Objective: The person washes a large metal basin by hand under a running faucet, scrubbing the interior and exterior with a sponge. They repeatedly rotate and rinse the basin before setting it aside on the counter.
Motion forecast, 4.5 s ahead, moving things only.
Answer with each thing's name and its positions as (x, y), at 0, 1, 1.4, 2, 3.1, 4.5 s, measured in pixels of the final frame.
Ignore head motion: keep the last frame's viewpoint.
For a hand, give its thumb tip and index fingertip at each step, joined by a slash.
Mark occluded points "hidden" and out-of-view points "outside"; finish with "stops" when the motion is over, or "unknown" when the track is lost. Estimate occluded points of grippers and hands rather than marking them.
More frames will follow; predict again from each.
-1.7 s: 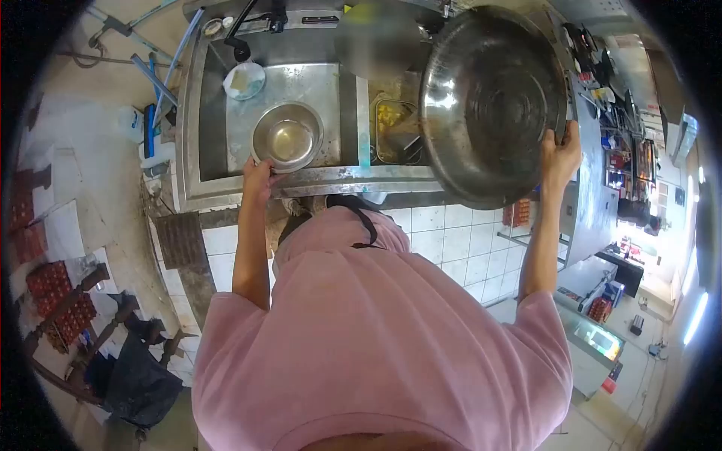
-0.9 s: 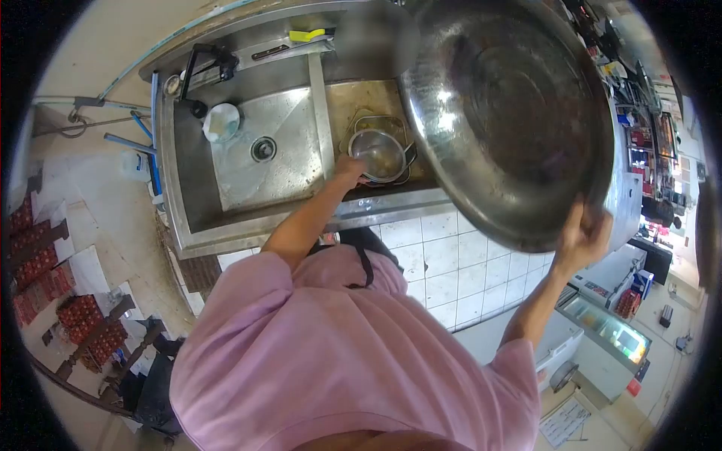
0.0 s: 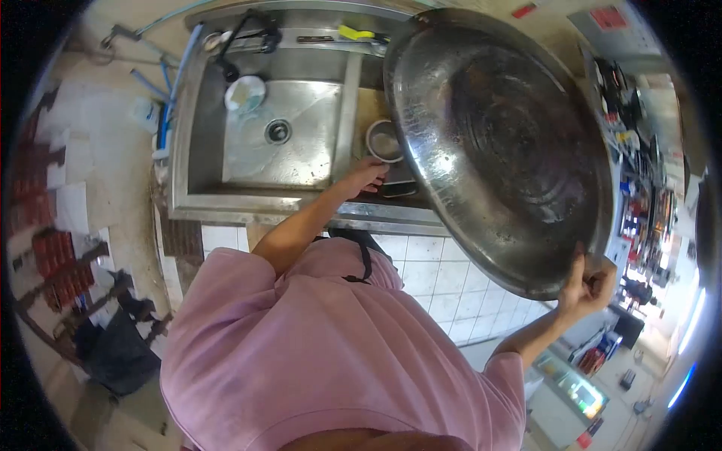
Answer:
large metal basin: (502, 152) (294, 156) (271, 147) (270, 139) stops
left hand: (387, 164)/(383, 167) (196, 159)/(193, 173) (178, 146)/(175, 160) (181, 135)/(177, 145) (168, 191)/(166, 192) (229, 117)/(248, 116)
right hand: (583, 251)/(590, 259) (380, 153)/(386, 146) (348, 140)/(360, 132) (344, 129)/(355, 132) (226, 82)/(238, 79) (225, 120)/(233, 120)

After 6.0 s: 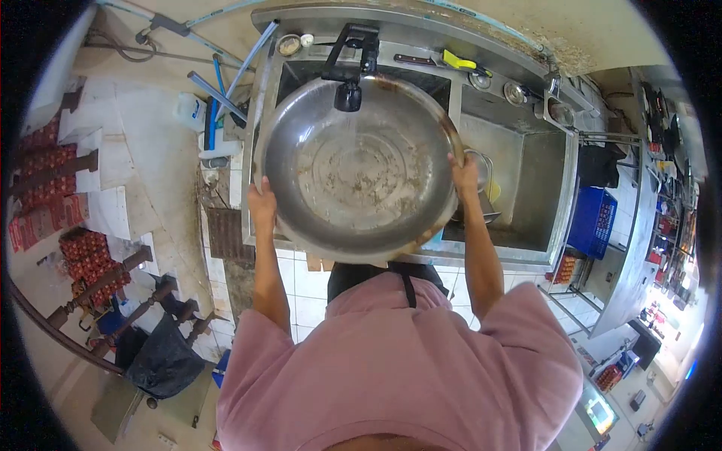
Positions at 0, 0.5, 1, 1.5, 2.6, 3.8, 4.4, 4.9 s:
large metal basin: (360, 167) (365, 176) (386, 170) (393, 160) (422, 151) (432, 148) (431, 149) (434, 139)
yellow-green sponge: hidden hidden hidden hidden hidden (290, 112) (290, 112) (305, 106)
left hand: (266, 178)/(257, 184) (262, 182)/(258, 188) (279, 173)/(286, 177) (240, 149)/(245, 140) (339, 164)/(304, 152) (355, 185)/(344, 167) (349, 178)/(342, 165) (377, 210)/(373, 196)
right hand: (449, 155)/(462, 155) (465, 176)/(474, 180) (479, 192)/(485, 202) (485, 192)/(490, 202) (507, 200)/(508, 210) (450, 234)/(467, 237) (425, 221)/(444, 215) (299, 115)/(313, 106)

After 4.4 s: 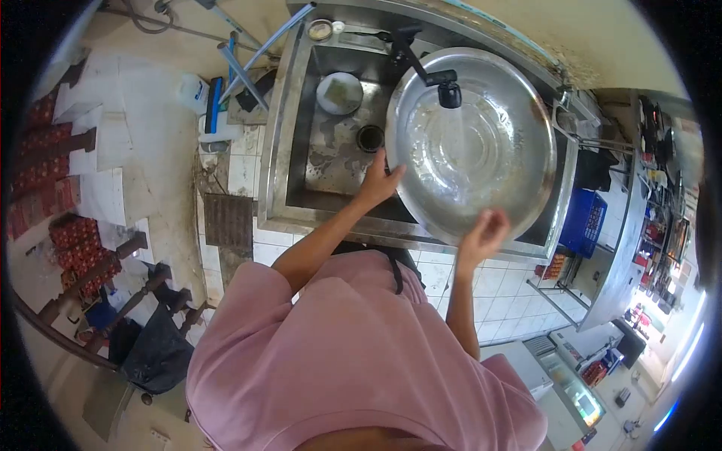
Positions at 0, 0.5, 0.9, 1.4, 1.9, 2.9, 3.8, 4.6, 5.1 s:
large metal basin: (472, 147) (463, 131) (457, 125) (444, 118) (449, 124) (487, 151) (484, 148) (484, 139) (480, 144)
yellow-green sponge: (337, 92) (335, 89) (346, 101) (345, 89) (324, 101) (462, 129) (433, 175) (411, 124) (505, 159)
left hand: (405, 167)/(395, 153) (425, 200)/(419, 186) (420, 203)/(415, 193) (411, 188)/(398, 174) (405, 194)/(403, 187) (426, 190)/(410, 183) (423, 187)/(409, 180) (431, 177)/(413, 170) (426, 180)/(411, 177)
right hand: (483, 213)/(497, 209) (328, 98)/(342, 91) (334, 103)/(346, 92) (339, 98)/(344, 80) (323, 90)/(318, 92) (456, 132)/(457, 128) (430, 184)/(428, 174) (409, 124)/(409, 125) (502, 158)/(506, 150)

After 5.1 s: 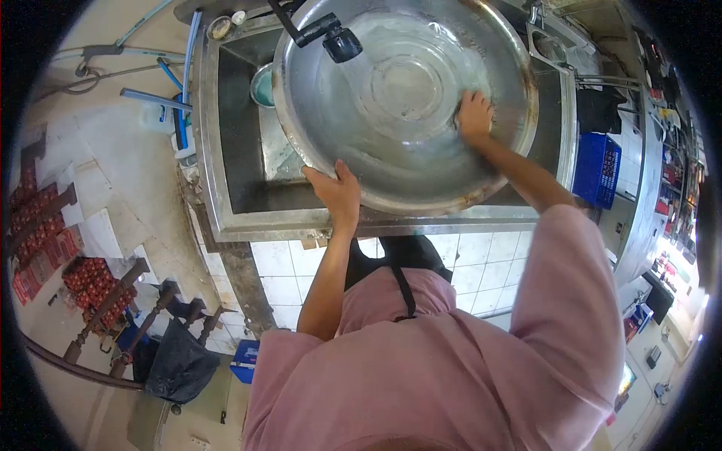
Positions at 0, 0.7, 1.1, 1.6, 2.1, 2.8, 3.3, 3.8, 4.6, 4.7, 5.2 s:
large metal basin: (406, 96) (405, 87) (409, 87) (413, 91) (412, 91) (414, 88) (415, 82) (407, 90) (413, 84) stops
yellow-green sponge: (469, 107) (371, 154) (463, 63) (381, 138) (388, 135) (398, 131) (412, 23) (422, 166) (336, 113) (368, 151) (451, 51)
left hand: (339, 162)/(321, 163) (335, 155)/(315, 152) (344, 154)/(320, 148) (344, 161)/(323, 154) (352, 163)/(328, 155) (347, 163)/(326, 157) (356, 160)/(328, 149) (334, 149)/(326, 153) (337, 147)/(326, 149) (329, 148)/(320, 151) (340, 144)/(318, 139)
right hand: (464, 107)/(467, 96) (368, 162)/(363, 152) (457, 59)/(460, 54) (383, 147)/(375, 139) (366, 102)/(362, 90) (397, 139)/(394, 126) (408, 13)/(415, 13) (420, 170)/(418, 165) (332, 116)/(327, 107) (366, 158)/(361, 150) (431, 33)/(433, 24)

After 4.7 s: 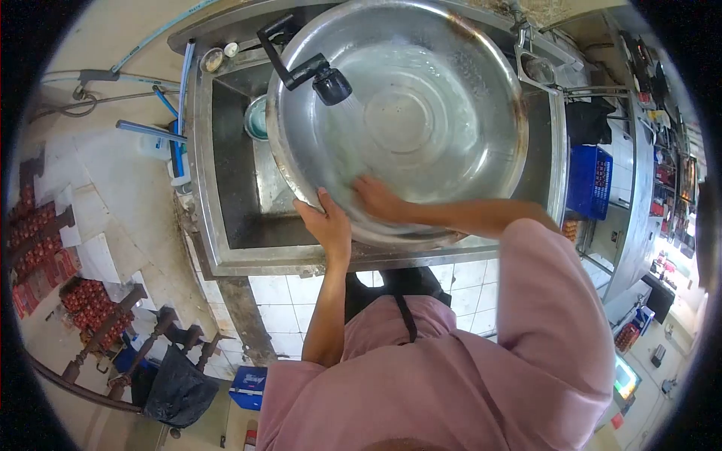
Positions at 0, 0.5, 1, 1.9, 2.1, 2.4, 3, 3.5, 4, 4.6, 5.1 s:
large metal basin: (398, 124) (401, 121) (403, 132) (416, 135) (415, 134) (420, 137) (416, 144) (409, 139) (400, 134) (403, 129) (408, 124)
yellow-green sponge: (360, 188) (440, 81) (392, 211) (360, 201) (422, 225) (484, 213) (410, 242) (345, 210) (274, 176) (285, 106) (297, 56)
left hand: (322, 190)/(313, 193) (332, 186)/(311, 181) (318, 181)/(314, 187) (332, 190)/(328, 192) (326, 185)/(316, 185) (331, 187)/(319, 185) (330, 184)/(322, 181) (308, 192)/(316, 177) (325, 192)/(307, 184) (330, 195)/(312, 187) (340, 195)/(317, 180)
right hand: (358, 196)/(353, 187) (420, 63)/(422, 53) (390, 214)/(389, 211) (362, 208)/(360, 202) (421, 233)/(418, 223) (472, 219)/(473, 211) (410, 251)/(411, 231) (335, 224)/(317, 208) (284, 173)/(262, 178) (291, 75)/(289, 66) (315, 64)/(303, 49)

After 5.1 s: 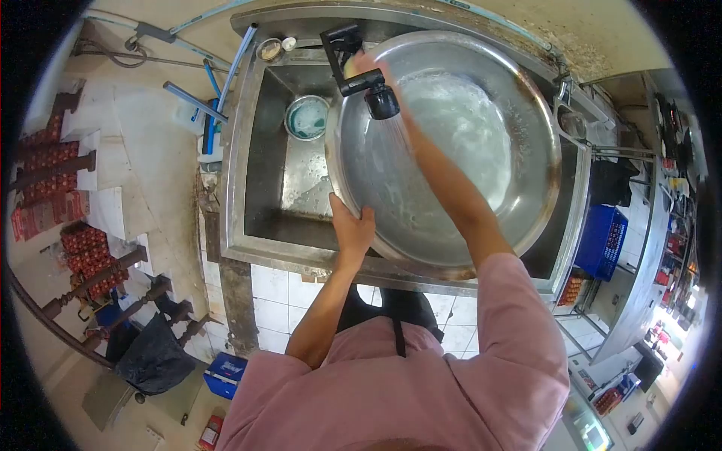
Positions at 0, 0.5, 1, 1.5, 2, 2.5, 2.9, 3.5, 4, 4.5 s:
large metal basin: (443, 153) (447, 157) (445, 160) (440, 158) (437, 156) (438, 159) (442, 178) (446, 178) (439, 176) (437, 163)
yellow-green sponge: (354, 65) (389, 49) (332, 108) (416, 186) (371, 127) (356, 151) (413, 244) (474, 214) (491, 206) (427, 96)
left hand: (367, 207)/(348, 187) (364, 216)/(349, 201) (364, 215)/(346, 202) (360, 218)/(340, 206) (362, 218)/(342, 202) (356, 209)/(359, 207) (370, 209)/(355, 205) (364, 215)/(353, 204) (352, 217)/(338, 207) (356, 218)/(338, 200)
right hand: (369, 77)/(361, 60) (400, 61)/(397, 40) (349, 120)/(331, 98) (426, 196)/(418, 176) (373, 108)/(377, 95) (353, 157)/(362, 136) (415, 252)/(414, 236) (464, 217)/(481, 201) (493, 218)/(500, 194) (437, 110)/(439, 83)

